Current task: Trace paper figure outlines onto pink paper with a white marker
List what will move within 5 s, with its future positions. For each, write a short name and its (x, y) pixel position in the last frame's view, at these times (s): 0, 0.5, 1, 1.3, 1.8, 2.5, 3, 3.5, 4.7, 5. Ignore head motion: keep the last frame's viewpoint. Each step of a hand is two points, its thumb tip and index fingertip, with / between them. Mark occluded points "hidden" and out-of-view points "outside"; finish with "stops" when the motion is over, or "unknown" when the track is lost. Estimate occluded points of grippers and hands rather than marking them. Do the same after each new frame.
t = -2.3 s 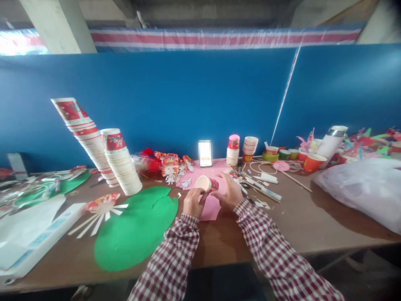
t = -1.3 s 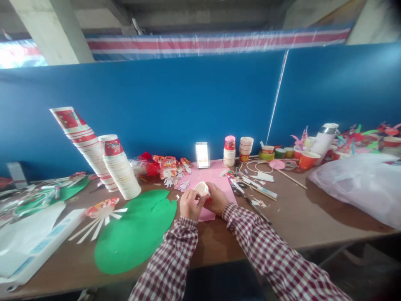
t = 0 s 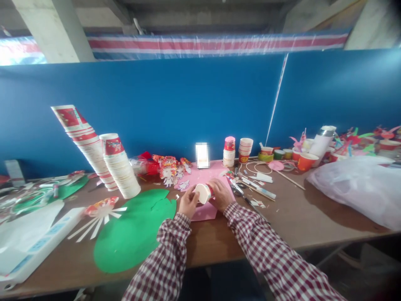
red and white paper cup: (204, 193) (202, 196) (201, 195) (201, 195) (204, 187) (209, 189) (210, 190) (214, 184) (202, 193) (202, 191)
left hand: (200, 192)/(200, 188) (201, 194)/(201, 193) (197, 194)/(195, 194) (195, 193)/(193, 195) (197, 192)/(192, 195) (199, 198)/(201, 188) (198, 194)/(200, 192) (194, 189)/(194, 195) (189, 188)/(193, 196) (185, 187)/(192, 192)

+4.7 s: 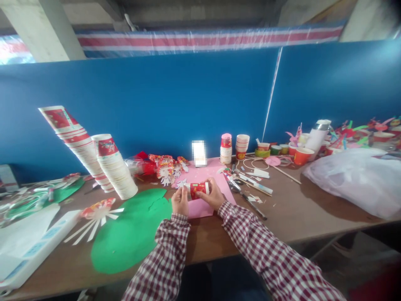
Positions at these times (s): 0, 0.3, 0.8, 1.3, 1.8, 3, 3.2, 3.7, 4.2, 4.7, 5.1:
left hand: (186, 186)/(190, 194) (182, 185)/(188, 190) (182, 185)/(188, 190) (196, 190)/(191, 200) (191, 187)/(193, 199) (199, 192)/(197, 200) (198, 192)/(198, 200) (194, 188)/(193, 197) (200, 192)/(197, 194) (198, 190)/(197, 194) (201, 192)/(199, 199)
right hand: (198, 195)/(204, 184) (199, 194)/(205, 184) (200, 190)/(207, 182) (204, 184)/(206, 182) (206, 182)/(208, 184) (209, 179)/(208, 183) (209, 178)/(209, 183) (206, 182)/(208, 184) unknown

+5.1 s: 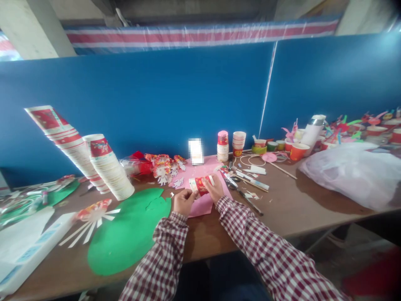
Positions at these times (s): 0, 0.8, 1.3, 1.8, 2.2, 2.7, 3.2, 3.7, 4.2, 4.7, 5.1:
right hand: (204, 178)/(207, 179) (202, 182)/(205, 179) (204, 179)/(205, 179) (207, 177)/(207, 178) (207, 176)/(208, 177) (206, 177)/(207, 174) (197, 193)/(195, 177) (199, 192)/(197, 182) (202, 189)/(199, 180) (199, 191)/(200, 180) (196, 194)/(196, 179)

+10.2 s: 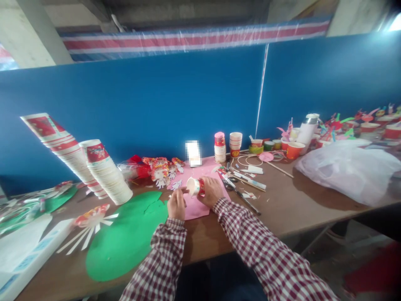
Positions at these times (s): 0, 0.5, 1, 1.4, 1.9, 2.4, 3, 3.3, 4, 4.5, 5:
left hand: (184, 191)/(187, 189) (192, 194)/(191, 195) (192, 193)/(190, 194) (183, 191)/(186, 189) (185, 190)/(177, 185) (178, 189)/(184, 191) (186, 190)/(188, 192) (193, 194)/(194, 192) (189, 192)/(192, 193) stops
right hand: (199, 195)/(200, 180) (200, 194)/(197, 180) (198, 197)/(195, 181) (201, 193)/(198, 181) (190, 202)/(195, 179) (192, 194)/(196, 181) (196, 186)/(200, 176) (201, 180)/(199, 177) stops

